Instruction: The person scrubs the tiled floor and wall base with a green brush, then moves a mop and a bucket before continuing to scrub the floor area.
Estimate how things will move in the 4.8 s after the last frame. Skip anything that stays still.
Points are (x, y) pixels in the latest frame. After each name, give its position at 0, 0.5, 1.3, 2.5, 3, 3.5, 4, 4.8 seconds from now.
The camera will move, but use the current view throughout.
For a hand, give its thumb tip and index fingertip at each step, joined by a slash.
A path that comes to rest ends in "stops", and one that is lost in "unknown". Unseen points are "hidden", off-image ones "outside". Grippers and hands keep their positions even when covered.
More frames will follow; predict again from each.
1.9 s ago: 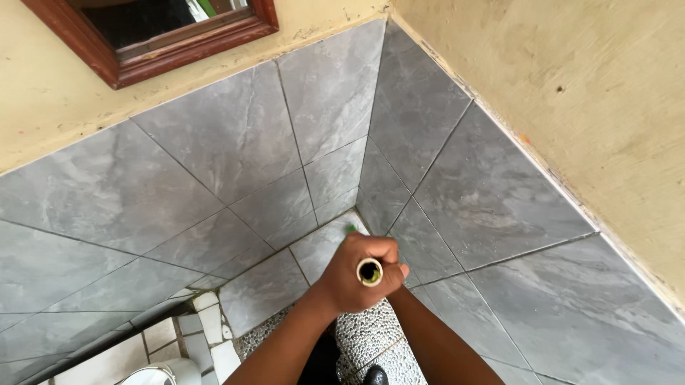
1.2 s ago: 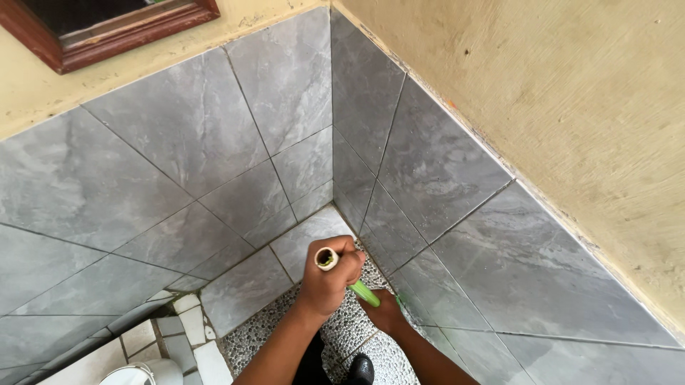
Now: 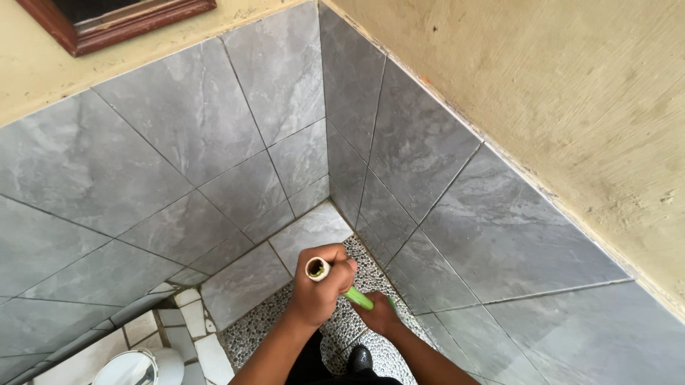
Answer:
green long-handled scrub brush: (362, 301) (339, 292) (310, 249) (243, 218) (285, 281) (250, 298) (262, 312) (269, 317)
left hand: (349, 267)/(334, 284) (368, 286)/(344, 302) (331, 272)/(308, 287) (278, 241)/(251, 251) (255, 237)/(238, 253) (261, 287)/(241, 306) (247, 287)/(226, 308) (300, 361)/(276, 372)
right hand: (349, 302)/(359, 306) (323, 276)/(330, 281) (332, 260)/(313, 268) (261, 226)/(251, 225) (294, 293)/(299, 296) (285, 298)/(280, 308) (274, 303)/(279, 313) (278, 310)/(273, 319)

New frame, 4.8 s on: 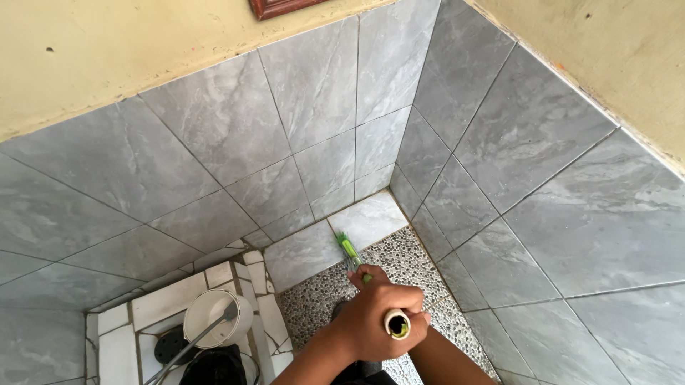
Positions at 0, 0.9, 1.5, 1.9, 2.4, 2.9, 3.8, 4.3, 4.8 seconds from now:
green long-handled scrub brush: (367, 278) (377, 318) (364, 286) (370, 313) (318, 247) (329, 265) (278, 219) (295, 241) (261, 219)
left hand: (419, 316)/(396, 322) (377, 283)/(359, 300) (397, 291)/(374, 304) (360, 271)/(344, 286) (352, 271)/(328, 281) (312, 218)/(298, 232) (281, 196)/(264, 209) (263, 190)/(248, 205) (259, 192)/(242, 206)
right hand: (363, 276)/(355, 284) (361, 315)/(371, 328) (352, 292)/(354, 300) (362, 318)/(373, 333) (327, 252)/(320, 260) (331, 280)/(339, 287) (302, 234)/(304, 243) (305, 259)/(316, 267) (288, 225)/(288, 230)

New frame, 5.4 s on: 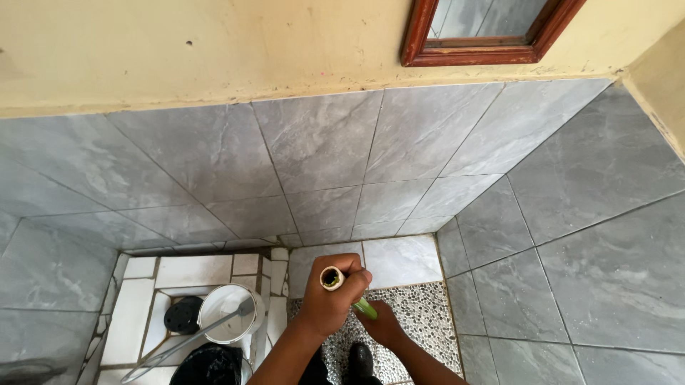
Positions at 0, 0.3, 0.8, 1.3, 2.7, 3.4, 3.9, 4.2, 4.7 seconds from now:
green long-handled scrub brush: (366, 309) (356, 289) (385, 334) (334, 344) outside outside outside outside outside
left hand: (371, 280)/(351, 296) (385, 315)/(361, 329) (379, 320)/(360, 338) outside outside outside outside outside outside
right hand: (356, 310)/(361, 319) (338, 293)/(339, 297) (377, 336)/(377, 333) (316, 347)/(315, 339) outside outside outside outside outside

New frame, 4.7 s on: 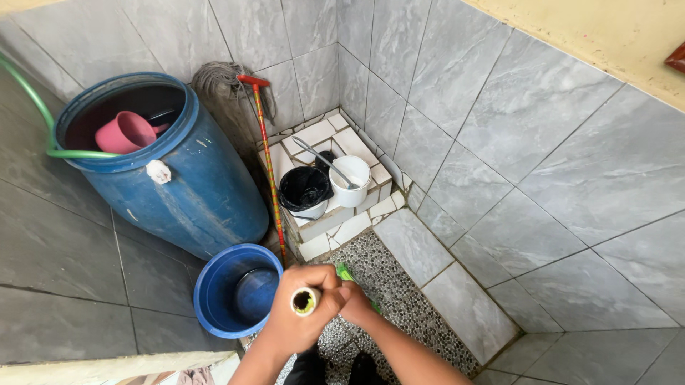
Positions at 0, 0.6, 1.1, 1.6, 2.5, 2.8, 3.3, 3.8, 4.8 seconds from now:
green long-handled scrub brush: (342, 289) (356, 301) (358, 289) (367, 306) (351, 270) (343, 234) (343, 244) (337, 226) (343, 252)
left hand: (346, 292)/(320, 305) (337, 262)/(321, 278) (351, 277)/(328, 291) (347, 268)/(329, 283) (321, 216)/(303, 227) (316, 199)/(297, 208) (313, 199)/(296, 206) (311, 193)/(291, 197) (320, 213)/(300, 220)
right hand: (327, 292)/(332, 299) (353, 308)/(363, 317) (349, 288)/(352, 294) (366, 312)/(373, 314) (357, 289)/(367, 290) (342, 250)/(348, 248) (351, 264)/(355, 266) (341, 247)/(342, 248) (343, 268)/(349, 268)

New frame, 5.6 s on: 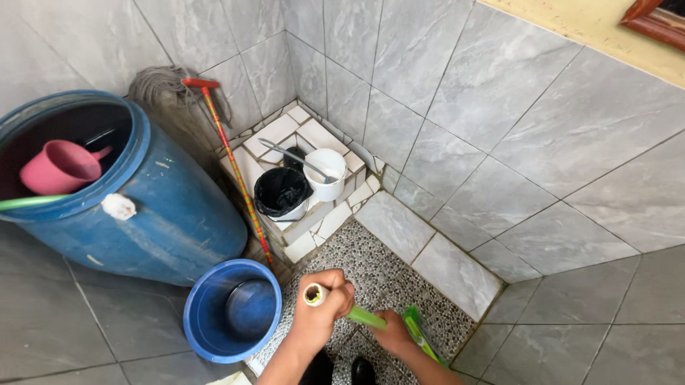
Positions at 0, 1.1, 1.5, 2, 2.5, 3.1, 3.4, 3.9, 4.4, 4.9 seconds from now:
green long-handled scrub brush: (370, 319) (346, 358) (332, 342) (341, 367) (297, 343) (286, 374) (258, 361) (263, 363) (252, 368) (259, 345)
left hand: (348, 290)/(327, 307) (312, 346)/(295, 378) outside (291, 351)/(275, 382) outside (213, 376)/outside outside (189, 382)/outside outside (183, 370)/outside
right hand: (368, 325)/(373, 323) (346, 353)/(354, 357) (315, 334)/(321, 333) (346, 362)/(353, 363) (282, 330)/(289, 333) (305, 369)/(316, 372) (269, 352)/(275, 351) (286, 356)/(290, 354) (273, 356)/(280, 350) (282, 336)/(287, 335)

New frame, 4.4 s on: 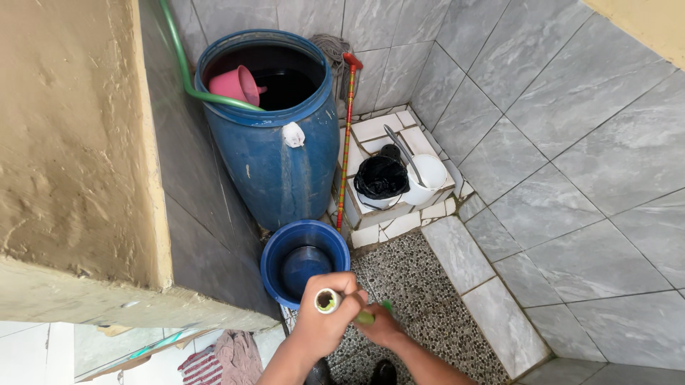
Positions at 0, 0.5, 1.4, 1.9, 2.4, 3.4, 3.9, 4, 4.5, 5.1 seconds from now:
green long-handled scrub brush: (364, 318) (370, 301) (401, 264) (425, 280) (434, 237) (460, 233) (469, 258) (470, 250) (485, 206) (471, 242)
left hand: (361, 298)/(338, 311) (363, 288)/(340, 298) (418, 254)/(392, 258) (428, 226)/(412, 236) (468, 212)/(443, 217) (504, 209)/(479, 209) (495, 198)/(478, 201) (499, 193)/(482, 197) (521, 181)/(498, 177) (508, 186)/(489, 188)
right hand: (352, 319)/(358, 317) (361, 306)/(363, 307) (379, 275)/(382, 278) (410, 300)/(411, 303) (402, 252)/(405, 253) (427, 249)/(431, 252) (444, 280)/(446, 284) (445, 275)/(447, 276) (452, 218)/(447, 225) (444, 267)/(447, 272)

